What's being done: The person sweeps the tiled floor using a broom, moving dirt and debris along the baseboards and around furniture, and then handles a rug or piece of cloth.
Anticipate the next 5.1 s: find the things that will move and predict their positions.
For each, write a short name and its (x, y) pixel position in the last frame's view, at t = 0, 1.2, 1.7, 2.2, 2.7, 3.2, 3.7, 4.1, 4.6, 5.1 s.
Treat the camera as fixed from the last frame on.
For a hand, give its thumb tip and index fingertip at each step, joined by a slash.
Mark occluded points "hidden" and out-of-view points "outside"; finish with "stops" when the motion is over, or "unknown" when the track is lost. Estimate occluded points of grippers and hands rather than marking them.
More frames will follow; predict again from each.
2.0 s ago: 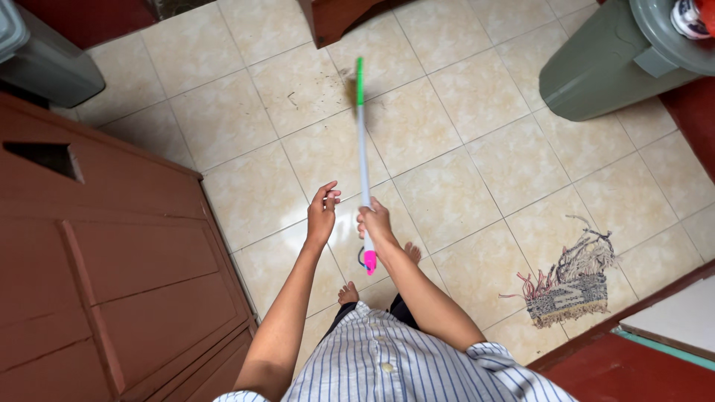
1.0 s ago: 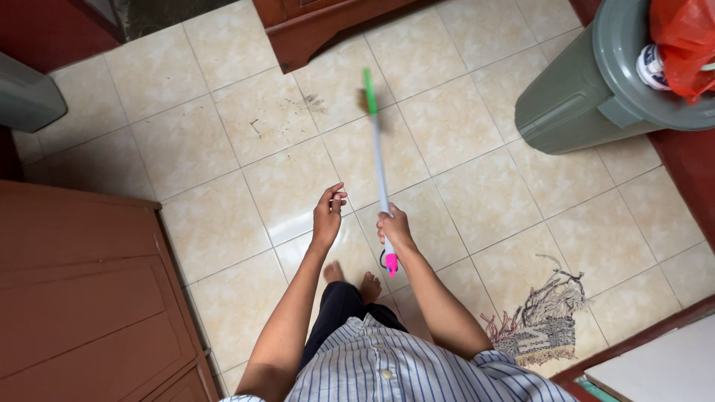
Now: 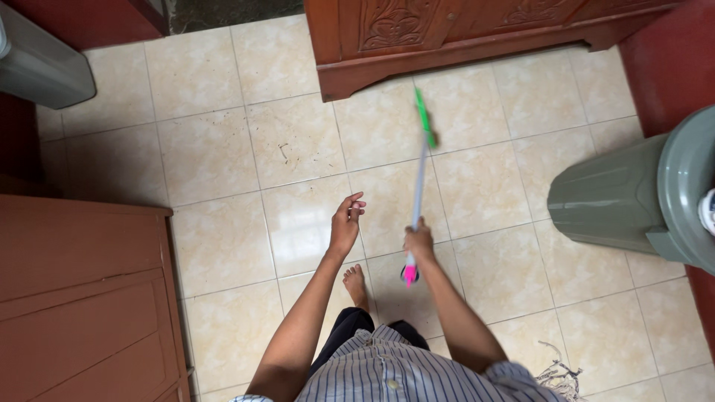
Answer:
broom with green head and pink-tipped white handle: (421, 179) (507, 126) (429, 140) (385, 113) (379, 95) (479, 215) (493, 257) (427, 186) (459, 176) (383, 77)
left hand: (357, 203)/(362, 194) (477, 160)/(476, 153) (454, 150)/(452, 141) (381, 157)/(375, 147) (403, 161)/(394, 154) (477, 185)/(463, 181) (519, 260)/(506, 258) (517, 238)/(502, 233) (465, 180)/(453, 174) (430, 133)/(418, 129)
right hand: (408, 226)/(413, 215) (495, 164)/(495, 161) (454, 182)/(447, 169) (417, 159)/(411, 152) (415, 118)/(413, 117) (505, 156)/(514, 141) (496, 221)/(502, 218) (458, 184)/(456, 183) (478, 152)/(477, 152) (430, 91)/(421, 91)

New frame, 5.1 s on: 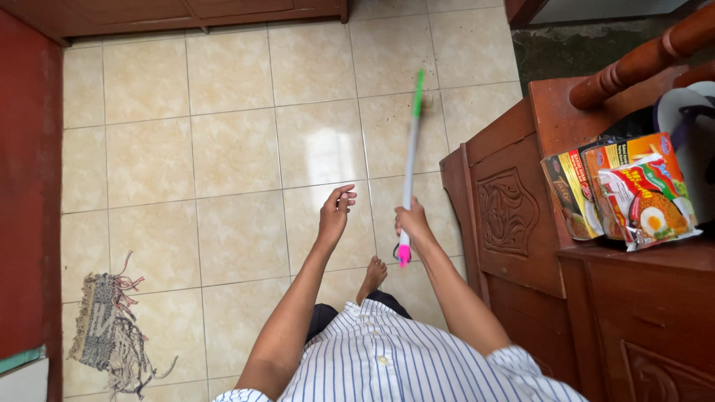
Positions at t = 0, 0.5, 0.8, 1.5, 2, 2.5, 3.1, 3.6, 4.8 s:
broom with green head and pink-tipped white handle: (411, 162) (351, 166) (415, 139) (268, 127) (322, 69) (227, 33) (323, 1) (221, 20) (403, 44)
left hand: (346, 194)/(353, 186) (332, 179)/(337, 170) (327, 169)/(332, 160) (233, 127)/(239, 118) (240, 91)/(248, 84) (210, 56)/(215, 51) (240, 8)/(247, 4) (204, 12)/(211, 7) (305, 5)/(316, 6)
right hand: (397, 210)/(400, 204) (364, 192)/(365, 191) (392, 181)/(396, 176) (290, 150)/(290, 150) (308, 120)/(308, 119) (238, 58)/(237, 61) (307, 46)/(311, 46) (238, 49)/(240, 49) (376, 78)/(388, 79)

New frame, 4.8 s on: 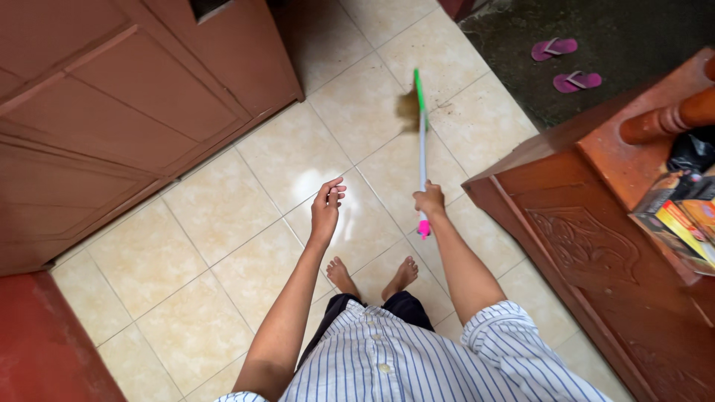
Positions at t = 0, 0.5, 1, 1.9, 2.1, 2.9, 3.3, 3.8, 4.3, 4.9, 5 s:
broom with green head and pink-tipped white handle: (422, 151) (446, 191) (446, 130) (337, 62) (371, 49) outside outside outside outside outside outside
left hand: (335, 189)/(342, 181) (435, 175)/(441, 167) (403, 163)/(409, 155) (326, 65)/(330, 59) (329, 54)/(334, 50) outside outside outside outside outside outside
right hand: (415, 196)/(422, 186) (460, 220)/(458, 222) (453, 176)/(450, 167) (349, 96)/(348, 87) (360, 81)/(361, 83) (402, 30)/(404, 29) (362, 19)/(360, 20) outside outside outside outside

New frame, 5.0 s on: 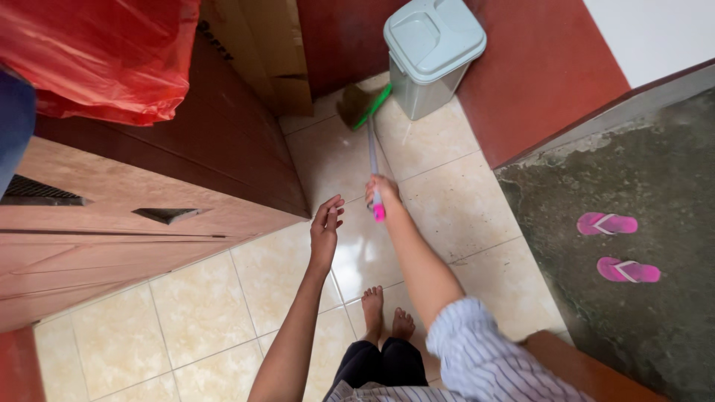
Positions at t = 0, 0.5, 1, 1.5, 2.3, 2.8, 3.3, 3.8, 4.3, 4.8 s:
broom with green head and pink-tipped white handle: (372, 148) (381, 158) (420, 203) (406, 188) (413, 176) (466, 172) (443, 215) (475, 252) (373, 235) (516, 302)
left hand: (333, 207)/(340, 197) (342, 211)/(350, 202) (373, 210)/(380, 201) (378, 220)/(386, 211) (375, 214)/(383, 206) (413, 219)/(422, 212) (398, 217)/(408, 211) (413, 240)/(423, 233) (377, 273)/(384, 261) (424, 299)/(434, 290)
right hand: (372, 174)/(374, 178) (391, 221)/(397, 195) (424, 253)/(431, 234) (407, 223)/(404, 227) (414, 220)/(420, 205) (450, 227)/(446, 218) (407, 268)/(413, 260) (441, 285)/(442, 282) (384, 266)/(378, 267) (465, 340)/(472, 338)

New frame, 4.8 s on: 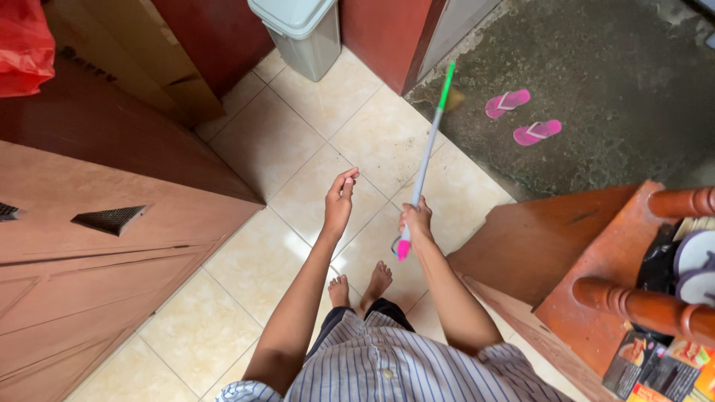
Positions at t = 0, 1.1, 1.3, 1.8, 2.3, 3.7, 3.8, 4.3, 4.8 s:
broom with green head and pink-tipped white handle: (427, 156) (361, 239) (422, 238) (439, 266) (489, 245) (446, 159) (413, 146) (469, 160) (503, 206)
left hand: (350, 177)/(357, 169) (358, 223)/(368, 215) (364, 232)/(374, 224) (410, 246)/(420, 241) (440, 252)/(448, 246) (393, 150)/(403, 146) (386, 142)/(395, 138) (401, 132)/(410, 131) (475, 164)/(483, 165)
right hand: (404, 205)/(409, 202) (382, 277)/(381, 274) (416, 275)/(417, 276) (457, 326)/(454, 321) (466, 302)/(471, 293) (426, 213)/(427, 208) (411, 193)/(410, 190) (443, 195)/(448, 190) (487, 229)/(489, 233)

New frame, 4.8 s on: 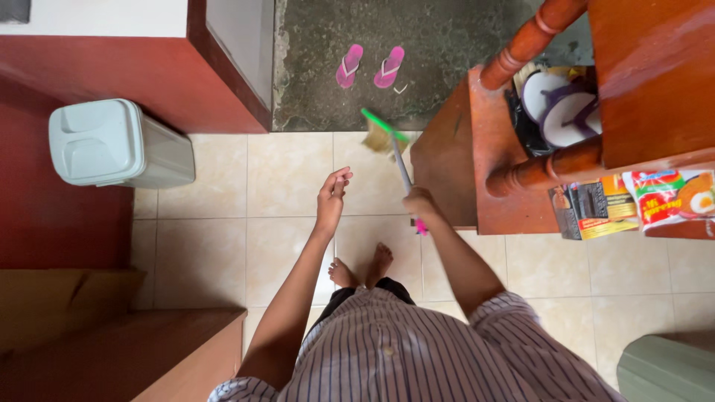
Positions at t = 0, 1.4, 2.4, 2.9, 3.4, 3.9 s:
broom with green head and pink-tipped white handle: (401, 168) (316, 114) (65, 73) (55, 46) stops
left hand: (342, 174)/(350, 167) (320, 132)/(303, 109) (60, 75)/(49, 63) (43, 40)/(20, 29) (40, 29)/(26, 18) outside
right hand: (404, 197)/(408, 198) (314, 97)/(317, 102) (46, 70)/(43, 66) (37, 32)/(36, 16) (34, 3)/outside outside

